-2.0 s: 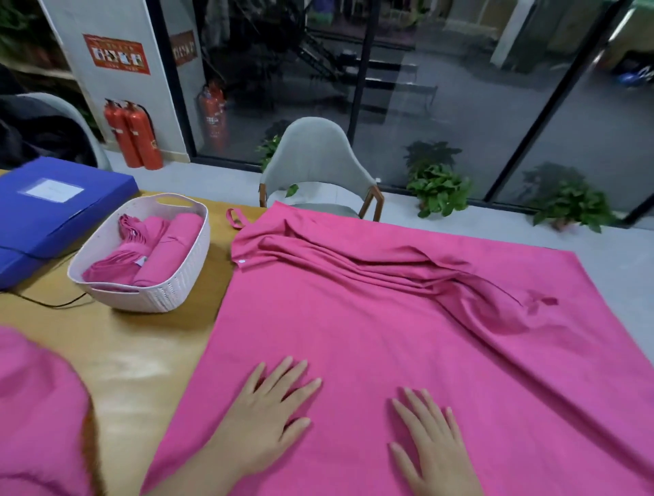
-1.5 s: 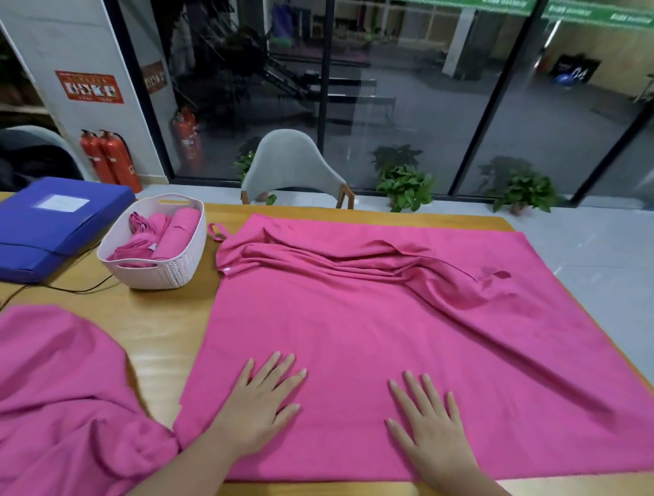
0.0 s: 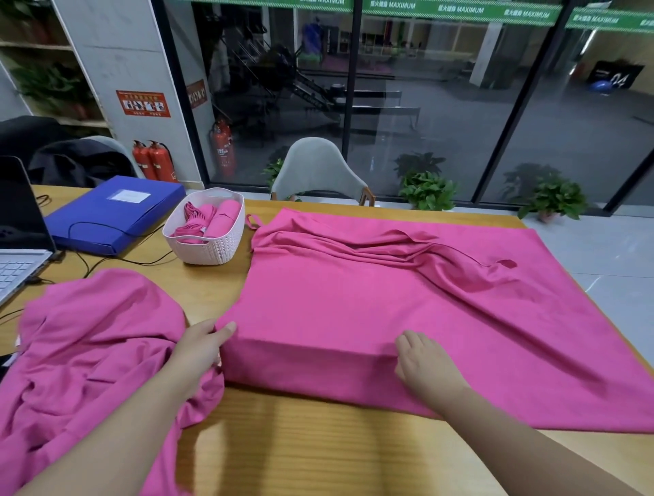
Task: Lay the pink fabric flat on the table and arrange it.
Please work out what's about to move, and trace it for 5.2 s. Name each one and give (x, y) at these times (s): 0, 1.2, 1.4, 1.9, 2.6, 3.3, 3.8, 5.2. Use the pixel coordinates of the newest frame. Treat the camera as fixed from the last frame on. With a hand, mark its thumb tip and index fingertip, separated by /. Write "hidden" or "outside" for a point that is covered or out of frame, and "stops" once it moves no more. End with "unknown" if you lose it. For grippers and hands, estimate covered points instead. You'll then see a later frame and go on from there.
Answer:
large folded pink fabric with loop and white button: (409, 302) (409, 337) (417, 336) (419, 330) (395, 284) (368, 276) (363, 273) (336, 278)
left hand: (233, 323)/(234, 336) (211, 448)/(186, 422) (223, 422)/(206, 411) (234, 373)/(216, 343) (246, 286)/(234, 295) (246, 260)/(247, 266) (262, 247)/(267, 257) (267, 261)/(263, 255)
right hand: (407, 367)/(404, 362) (397, 471)/(386, 427) (401, 476)/(388, 414) (405, 382)/(400, 354) (385, 241)/(402, 242) (379, 236)/(384, 239) (389, 214)/(391, 218) (287, 212)/(286, 210)

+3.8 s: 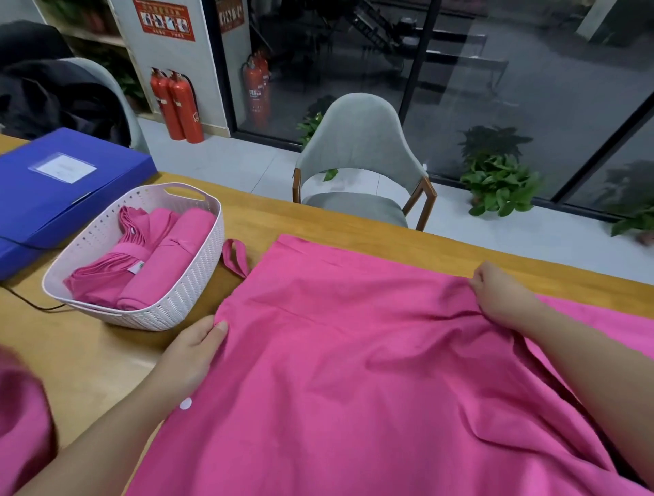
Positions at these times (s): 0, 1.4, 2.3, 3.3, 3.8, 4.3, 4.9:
large folded pink fabric with loop and white button: (409, 404) (356, 386) outside outside outside outside outside
left hand: (232, 318)/(240, 334) (239, 339)/(233, 331) (244, 348)/(247, 317) (206, 477)/(172, 493) outside outside outside
right hand: (473, 275)/(475, 281) (298, 229)/(298, 223) outside outside outside outside outside

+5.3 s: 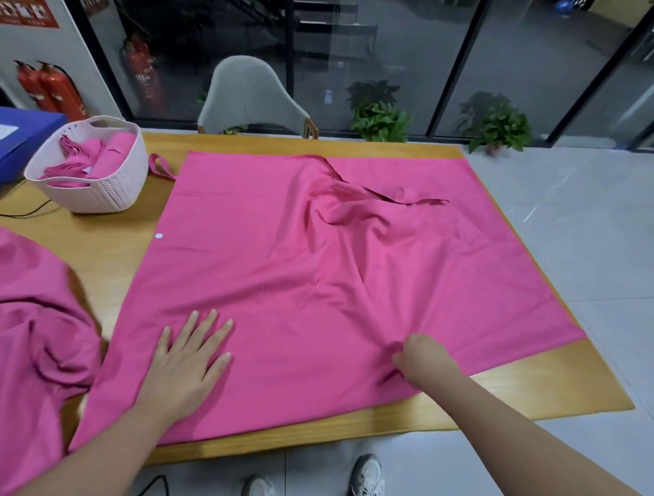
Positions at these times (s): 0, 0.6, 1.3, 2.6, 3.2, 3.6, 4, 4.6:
large folded pink fabric with loop and white button: (327, 266) (329, 273) (347, 280) (378, 294) (368, 291) (361, 289) (352, 285) (382, 276)
left hand: (224, 354)/(228, 313) (320, 370)/(324, 337) (366, 400)/(358, 383) (389, 432)/(399, 421) (432, 401)/(433, 373) (418, 384)/(420, 364) (403, 379)/(401, 355) (399, 344)/(387, 341)
right hand: (404, 352)/(412, 352) (441, 361)/(439, 350) (467, 375)/(487, 381) (616, 368)/(632, 370) (607, 386)/(620, 397) (584, 363)/(585, 349) (527, 358)/(531, 334) (525, 304)/(550, 313)

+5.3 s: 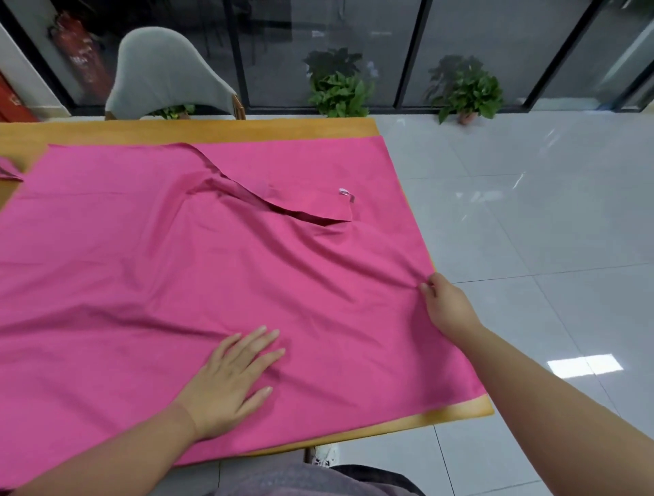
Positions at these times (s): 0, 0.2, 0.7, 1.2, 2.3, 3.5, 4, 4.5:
large folded pink fabric with loop and white button: (225, 281) (227, 279) (225, 281) (238, 278) (244, 234) (250, 214) (247, 214) (238, 205)
left hand: (268, 379)/(276, 348) (269, 389)/(286, 345) (261, 329)/(266, 312) (263, 335)/(271, 310) (237, 220)/(228, 204) (172, 141)/(173, 147) (168, 140)/(165, 146) (125, 143)/(143, 140)
right hand: (424, 284)/(426, 291) (438, 280)/(438, 284) (415, 264)/(421, 275) (415, 240)/(428, 244) (361, 213)/(358, 179) (388, 134)/(391, 142) (381, 139)/(386, 143) (291, 144)/(294, 138)

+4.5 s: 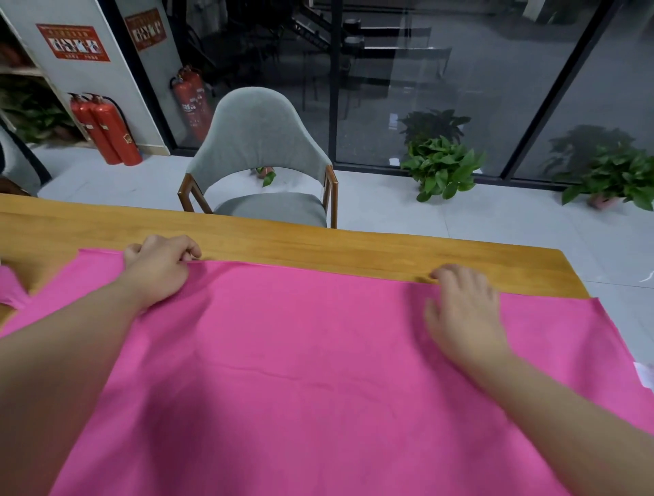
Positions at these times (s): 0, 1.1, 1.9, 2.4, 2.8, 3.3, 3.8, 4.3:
large folded pink fabric with loop and white button: (322, 404) (303, 413) (307, 413) (293, 416) (312, 407) (311, 402) (309, 400) (303, 387)
left hand: (174, 258)/(201, 255) (124, 271)/(140, 253) (139, 249)/(124, 251) (407, 337)/(387, 297) (408, 337)/(389, 296) (406, 336)/(388, 296) (407, 334)/(390, 297) (393, 337)/(390, 338)
right hand: (434, 304)/(435, 285) (328, 316)/(328, 275) (329, 314)/(329, 279) (494, 341)/(496, 310) (607, 342)/(625, 336) (598, 313)/(600, 317) (614, 308)/(606, 319) (616, 317)/(614, 316)

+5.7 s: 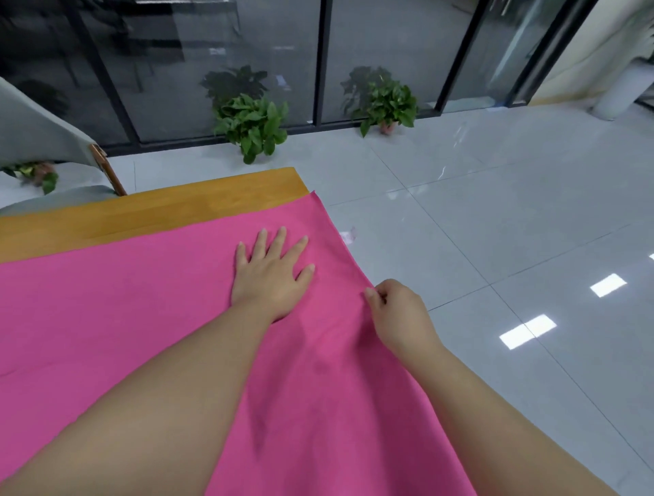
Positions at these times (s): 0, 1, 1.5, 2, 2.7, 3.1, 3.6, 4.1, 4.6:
large folded pink fabric with loop and white button: (128, 353) (136, 460) outside outside outside outside hidden outside hidden
left hand: (312, 261)/(305, 231) (362, 360)/(350, 314) (385, 395)/(368, 341) outside outside unknown
right hand: (367, 285)/(374, 301) (451, 424)/(463, 449) outside outside outside outside outside outside outside

